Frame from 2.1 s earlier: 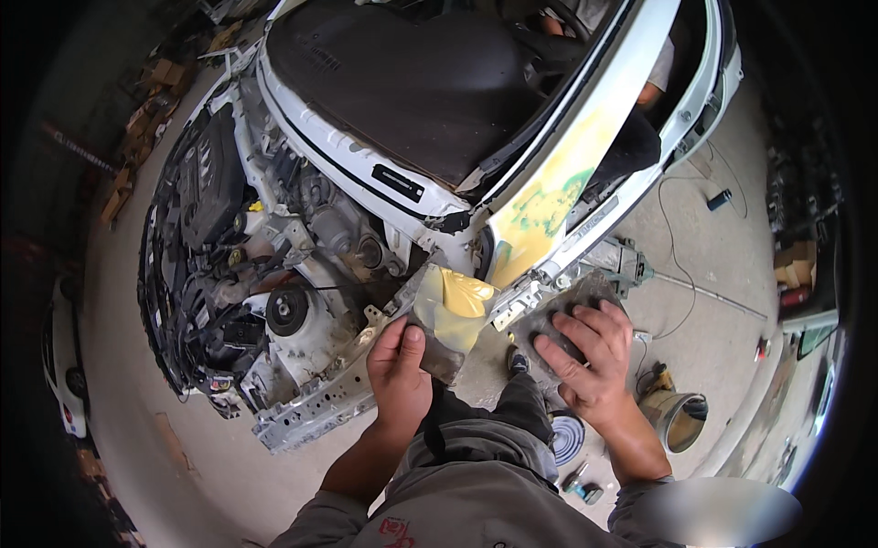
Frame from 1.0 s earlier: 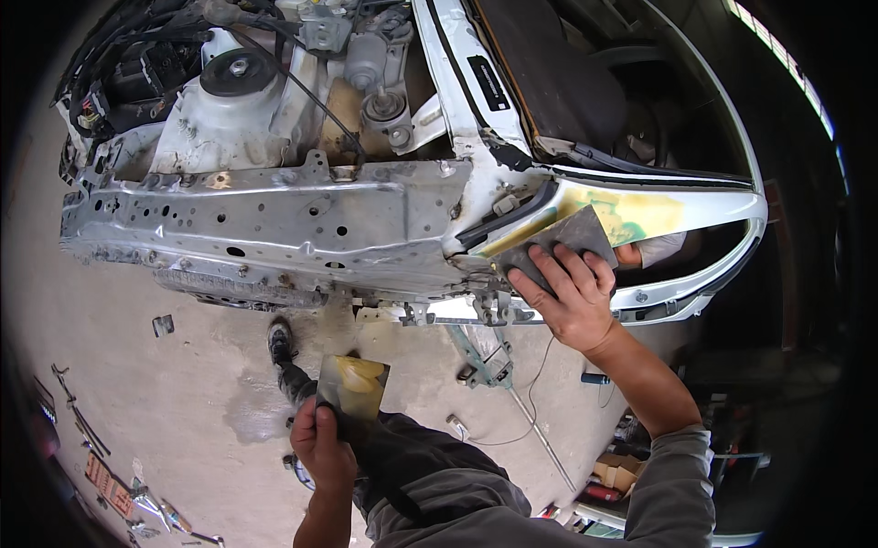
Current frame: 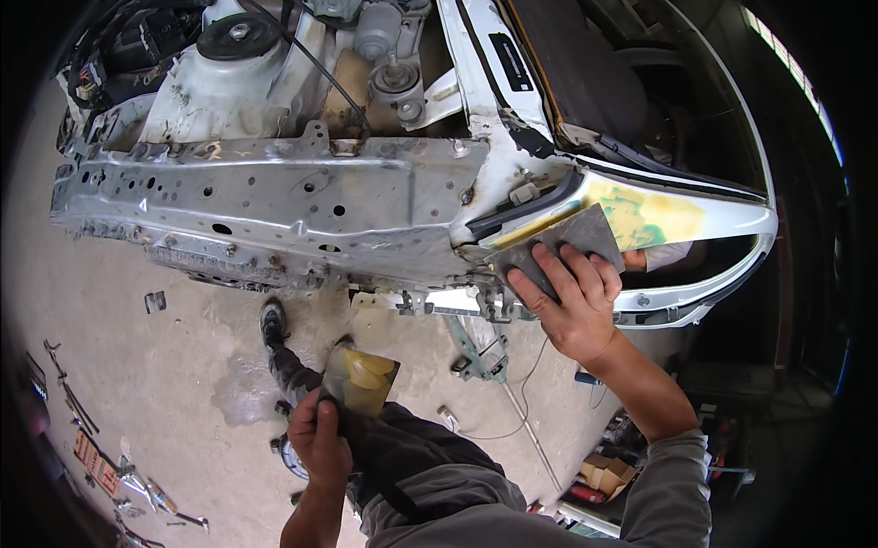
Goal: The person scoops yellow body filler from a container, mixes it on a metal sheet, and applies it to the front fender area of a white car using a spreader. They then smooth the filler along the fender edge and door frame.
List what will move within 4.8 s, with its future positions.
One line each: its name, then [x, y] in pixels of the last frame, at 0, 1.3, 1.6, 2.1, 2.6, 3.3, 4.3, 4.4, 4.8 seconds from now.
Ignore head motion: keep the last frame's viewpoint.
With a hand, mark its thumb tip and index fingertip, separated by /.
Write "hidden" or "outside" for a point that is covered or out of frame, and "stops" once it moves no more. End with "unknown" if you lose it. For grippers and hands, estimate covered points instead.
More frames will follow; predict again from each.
metal sheet with yellow filler: [357, 386] [356, 393] [351, 394] [356, 393] [362, 391] [366, 388] [366, 393] [369, 394] [499, 380]
grey rectangular metal spreader: [556, 251] [540, 254] [553, 258] [563, 258] [580, 247] [588, 232] [620, 227] [644, 257] [580, 407]
right hand: [540, 294]/[519, 270] [531, 291]/[506, 271] [540, 299]/[517, 276] [550, 299]/[527, 274] [566, 293]/[545, 263] [580, 275]/[558, 246] [614, 273]/[598, 241] [629, 306]/[623, 274] [574, 415]/[570, 386]

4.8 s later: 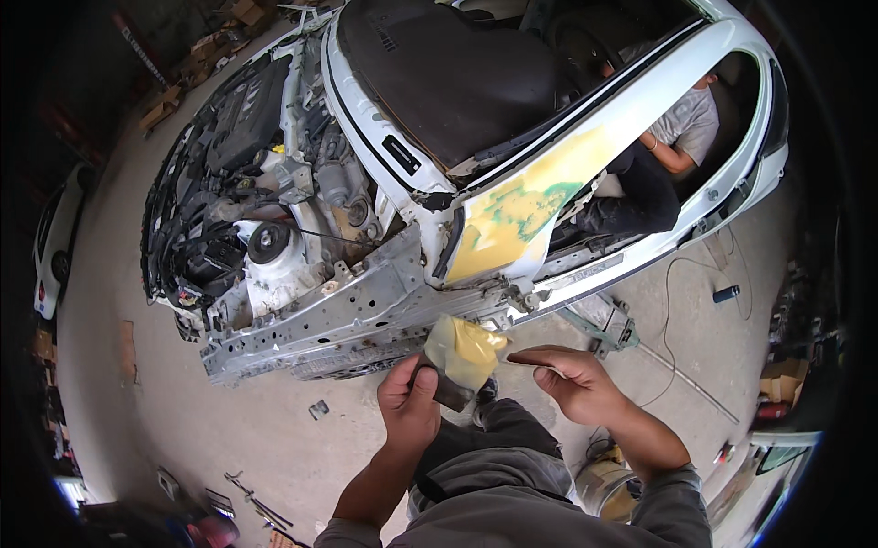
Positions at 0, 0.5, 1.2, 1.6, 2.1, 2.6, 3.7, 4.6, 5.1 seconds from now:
metal sheet with yellow filler: [460, 360] [393, 334] [348, 374] [357, 387] stops
grey rectangular metal spreader: [542, 360] [454, 369] [520, 253] [519, 242] [496, 296] [517, 238] [523, 249] [511, 247] [482, 307]
left hand: [431, 370]/[435, 349] [361, 345]/[375, 323] [326, 373]/[336, 369] [336, 384]/[343, 381] stops
right hand: [539, 368]/[523, 349] [437, 404]/[418, 366] [510, 282]/[490, 245] [509, 275]/[489, 236] [483, 323]/[469, 294] [504, 271]/[487, 233] [511, 283]/[495, 246] [502, 285]/[482, 247] [471, 335]/[459, 304]

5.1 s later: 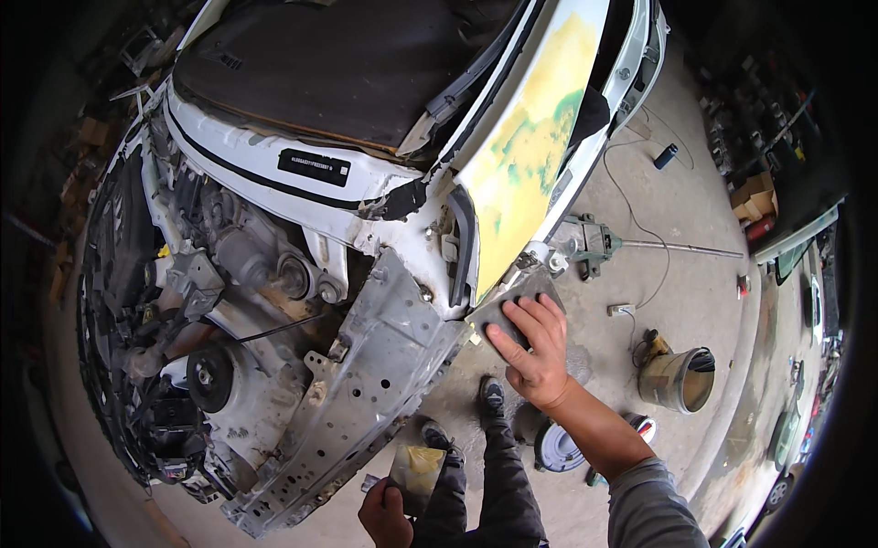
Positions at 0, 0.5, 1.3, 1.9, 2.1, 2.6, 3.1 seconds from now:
metal sheet with yellow filler: [416, 477] [420, 479] [468, 464] [555, 496] [477, 454] [440, 432] [426, 435]
grey rectangular metal spreader: [514, 310] [531, 217] [518, 471] [604, 490] [588, 372] [560, 318] [527, 345]
left hand: [392, 488]/[396, 478] [397, 489]/[401, 479] [424, 475]/[431, 458] [504, 484]/[531, 464] [439, 453]/[458, 431] [395, 426]/[408, 413] [386, 432]/[397, 419]
right hand: [517, 348]/[489, 326] [539, 265]/[500, 225] [529, 486]/[518, 464] [602, 436]/[572, 436] [590, 343]/[580, 346] [564, 297]/[581, 311] [531, 328]/[536, 342]

